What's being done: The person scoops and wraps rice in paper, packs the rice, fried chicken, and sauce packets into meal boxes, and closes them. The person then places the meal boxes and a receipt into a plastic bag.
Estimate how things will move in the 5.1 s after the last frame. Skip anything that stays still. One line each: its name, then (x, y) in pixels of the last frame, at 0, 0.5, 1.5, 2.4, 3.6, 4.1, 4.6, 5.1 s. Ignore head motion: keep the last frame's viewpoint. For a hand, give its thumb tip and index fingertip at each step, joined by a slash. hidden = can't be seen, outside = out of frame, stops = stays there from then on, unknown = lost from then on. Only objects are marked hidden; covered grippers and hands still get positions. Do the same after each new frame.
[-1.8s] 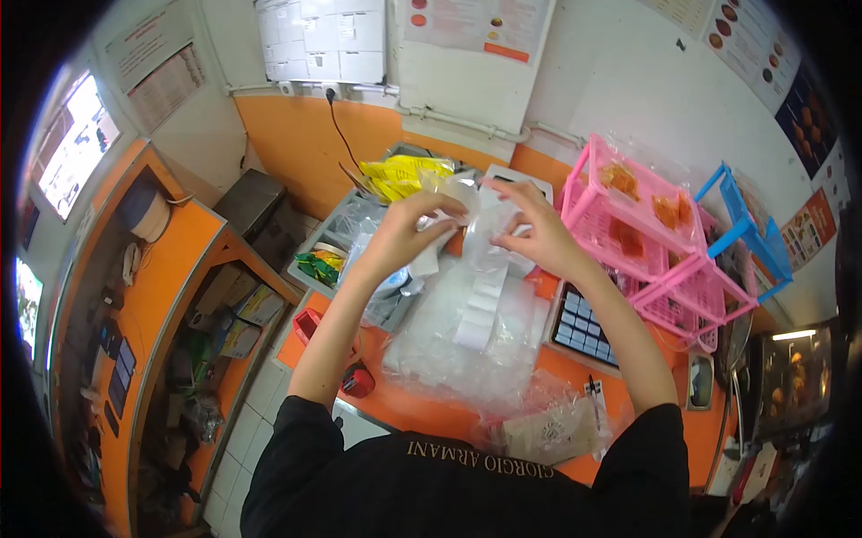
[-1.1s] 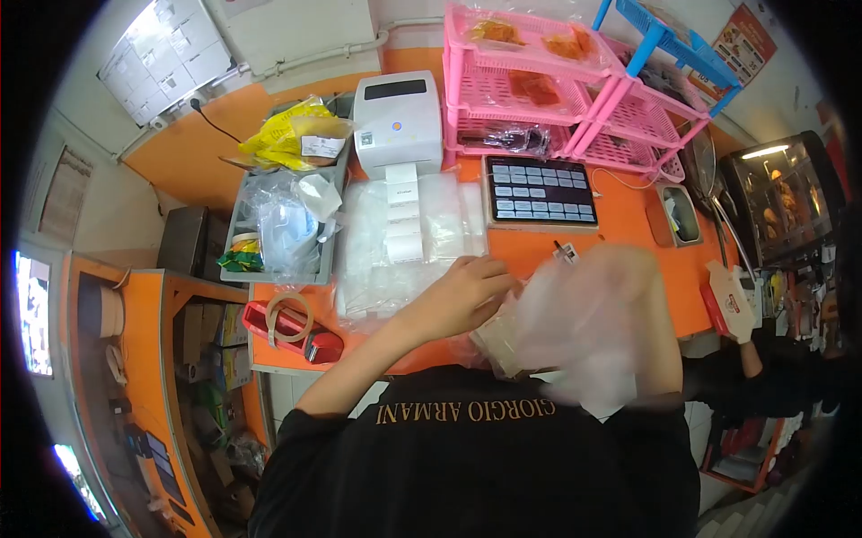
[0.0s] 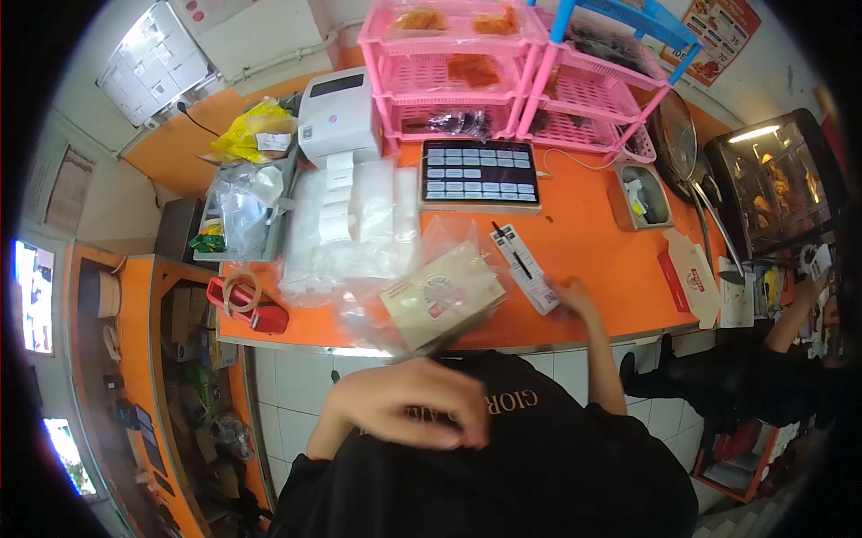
cream and red meal box: (442, 296) (442, 296) (442, 296) (444, 305) (426, 308) (445, 300) (476, 297) (516, 288)
clear plastic bag: (418, 296) (418, 296) (415, 299) (465, 293) (442, 305) (439, 294) (441, 306) (474, 285)
white paper receipt: (525, 269) (551, 316) (426, 298) (411, 287) (411, 317) hidden hidden hidden
left hand: (458, 444)/(475, 444) (555, 293)/(565, 288) (310, 327)/(312, 322) (483, 281)/(492, 265) (505, 300)/(504, 290) (447, 348)/(406, 281) (453, 287)/(422, 258) (493, 282)/(481, 264)
right hand: (546, 277)/(559, 291) (568, 340)/(572, 316) (425, 298)/(434, 278) (491, 257)/(473, 238) (441, 307)/(411, 279) (432, 310)/(418, 292) (415, 347)/(414, 332) (540, 355)/(540, 329)

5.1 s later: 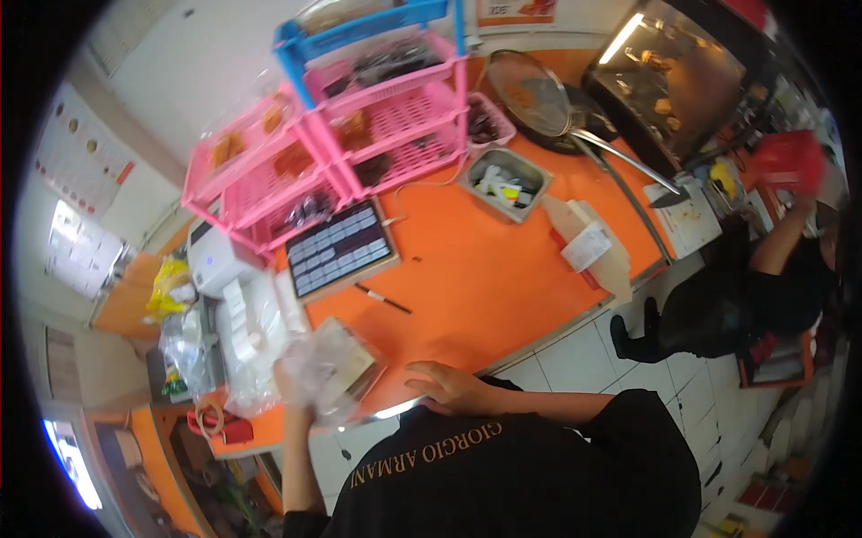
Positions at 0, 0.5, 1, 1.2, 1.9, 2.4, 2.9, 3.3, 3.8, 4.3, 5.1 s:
cream and red meal box: (339, 366) (408, 338) (400, 350) stops
clear plastic bag: (326, 369) (327, 325) (386, 339) (392, 349) (384, 357) (379, 355) (382, 360) (380, 360) (400, 371) (398, 369) (373, 359)
left hand: (337, 361)/(323, 350) (374, 340)/(363, 330) (381, 355)/(371, 347) (377, 356)/(366, 345) (384, 363)/(374, 353) (383, 358)/(367, 344) (382, 361)/(368, 351) (384, 362)/(374, 349) (383, 368)/(386, 358) (379, 364)/(380, 349) (379, 358)/(369, 354)
right hand: (424, 403)/(407, 383) (452, 351)/(458, 309) (493, 302)/(485, 306) (507, 215)/(507, 221) (485, 164)/(499, 169) (482, 164)/(492, 169) (490, 149)/(499, 151) (491, 144)/(496, 147) (401, 351)/(404, 348) (406, 352)/(399, 347) (390, 340)/(394, 335)

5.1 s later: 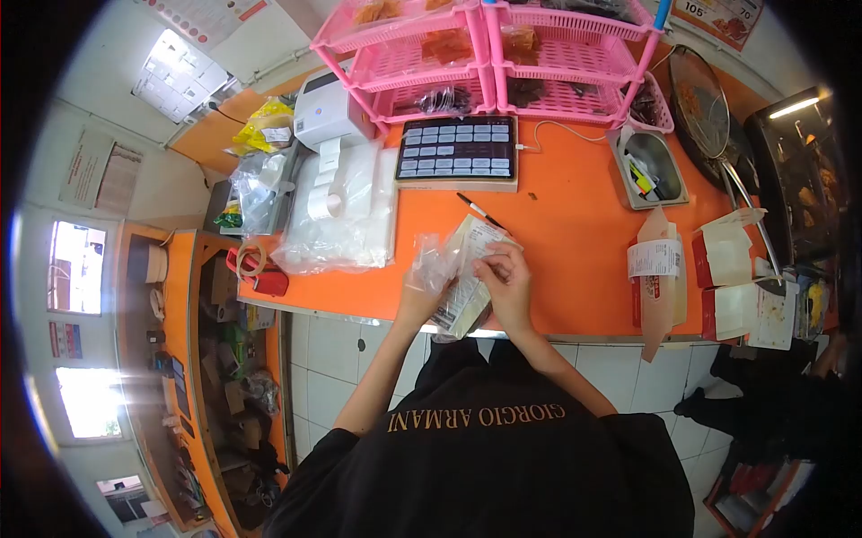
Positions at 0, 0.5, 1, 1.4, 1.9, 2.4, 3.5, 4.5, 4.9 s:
cream and red meal box: (471, 273) (471, 273) (471, 273) (468, 275) (460, 274) (246, 334) (170, 318) stops
clear plastic bag: (447, 272) (445, 274) (442, 274) (480, 289) (471, 286) (247, 329) (163, 315) stops
white paper receipt: (480, 247) (480, 247) (480, 247) (474, 241) (449, 256) (226, 331) hidden hidden hidden
black and white pen: (481, 211) (481, 211) (481, 211) (481, 211) (481, 211) (481, 211) (472, 210) (495, 298) (540, 193)
long white paper receipt: (655, 258) (655, 258) (655, 258) (655, 258) (655, 258) (655, 258) (655, 258) (507, 278) (513, 275)
left hand: (455, 274)/(447, 265) (453, 269)/(449, 269) (451, 275)/(446, 265) (459, 286)/(469, 265) (434, 287)/(436, 267) (212, 320)/(217, 311) (307, 371)/(305, 368) (474, 302)/(482, 253) (492, 285)/(493, 262)
right hand: (478, 262)/(484, 258) (469, 271)/(473, 271) (467, 274)/(470, 273) (495, 269)/(488, 261) (514, 247)/(512, 243) (335, 302)/(334, 300) (459, 226)/(467, 221) (502, 337)/(504, 318) (540, 211)/(548, 204)

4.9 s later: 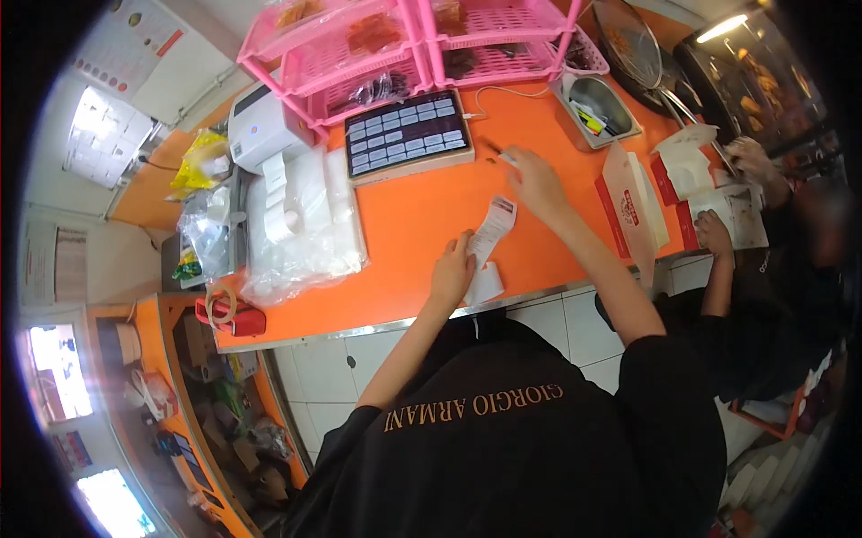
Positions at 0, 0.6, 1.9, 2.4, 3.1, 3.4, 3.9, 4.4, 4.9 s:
black and white pen: (501, 153) (518, 245) (473, 187) stops
long white paper receipt: (488, 245) (457, 214) stops
cream and red meal box: (630, 207) (630, 207) (540, 210) (508, 204) (505, 200) (512, 205) (510, 199) (504, 206) (511, 210)
orange sauce packet: hidden hidden hidden hidden outside outside outside (479, 145) hidden
left hand: (477, 257)/(472, 233) (490, 260)/(475, 239) (472, 230)/(457, 217) (449, 220)/(445, 211) (410, 193)/(409, 181) (454, 191)/(452, 172) (454, 193)/(454, 180) (449, 179)/(445, 153) (492, 243)/(498, 224)
right hand: (508, 170)/(513, 161) (496, 239)/(499, 242) (542, 147)/(551, 159) (511, 63)/(516, 62) (520, 140)/(512, 129) (370, 5)/(372, 4) outside (474, 106)/(481, 105) (572, 193)/(552, 165)

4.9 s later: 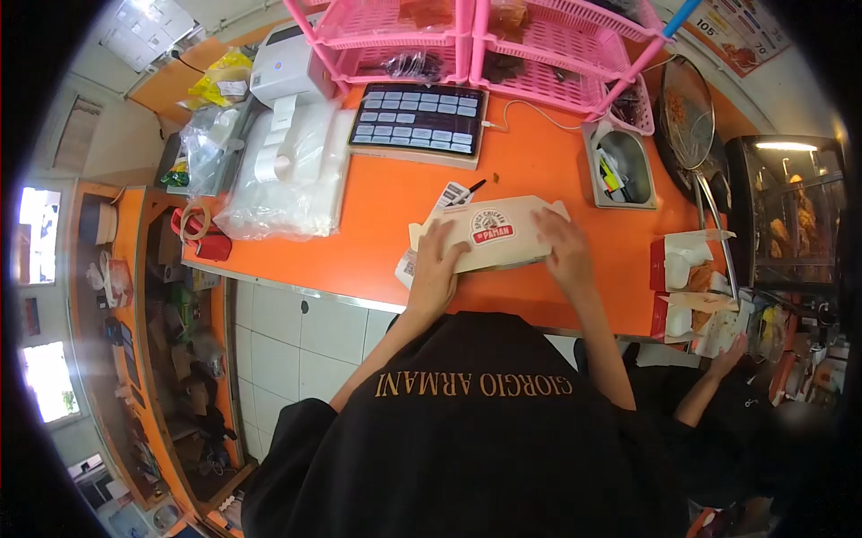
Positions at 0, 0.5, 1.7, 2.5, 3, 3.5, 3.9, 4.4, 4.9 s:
clear plastic bag: hidden hidden hidden hidden hidden (267, 196) (103, 210) (186, 193) (199, 230)
left hand: (453, 262)/(466, 246) (462, 251)/(458, 215) (459, 268)/(474, 237) (271, 200)/(274, 194) (278, 172)/(281, 162) (275, 223)/(275, 219) (102, 219)/(92, 188) (150, 224)/(147, 197) (167, 235)/(143, 223)
right hand: (555, 243)/(545, 209) (539, 237)/(538, 204) (522, 260)/(508, 241) (263, 185)/(260, 176) (268, 174)/(266, 169) (282, 201)/(287, 147) (255, 196)/(256, 159) (288, 120)/(211, 137) (230, 226)/(231, 216)

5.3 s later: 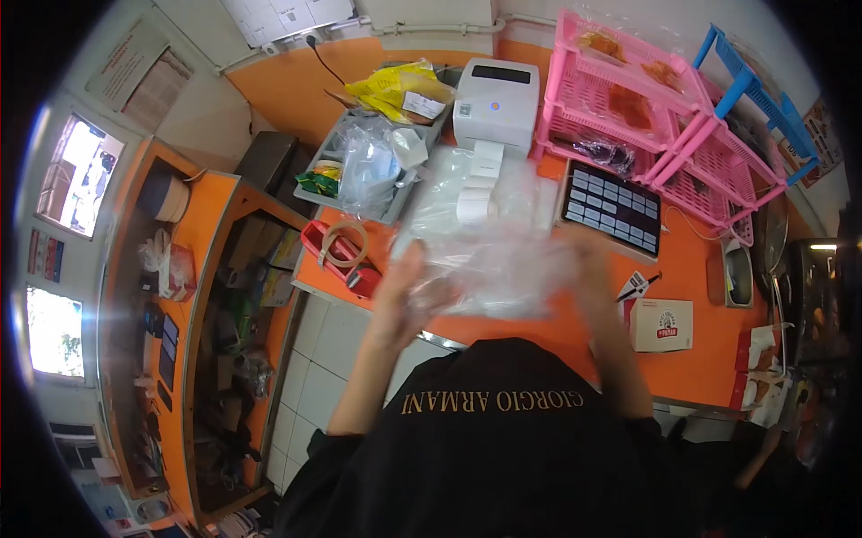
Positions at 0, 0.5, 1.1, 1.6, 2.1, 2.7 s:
cream and red meal box: (661, 325) (661, 325) (661, 325) (661, 325) (662, 321) (530, 347)
clear plastic bag: (485, 273) (484, 260) (556, 302) (601, 287) (536, 352) (555, 329)
left hand: (415, 255)/(422, 265) (444, 241)/(448, 219) (426, 222)/(432, 205) (537, 302)/(543, 261) (487, 385)/(489, 359) (481, 351)/(483, 322)
right hand: (560, 239)/(560, 233) (528, 293)/(518, 262) (662, 302)/(640, 286) (646, 308)/(664, 258) (666, 346)/(656, 299) (545, 376)/(530, 327)

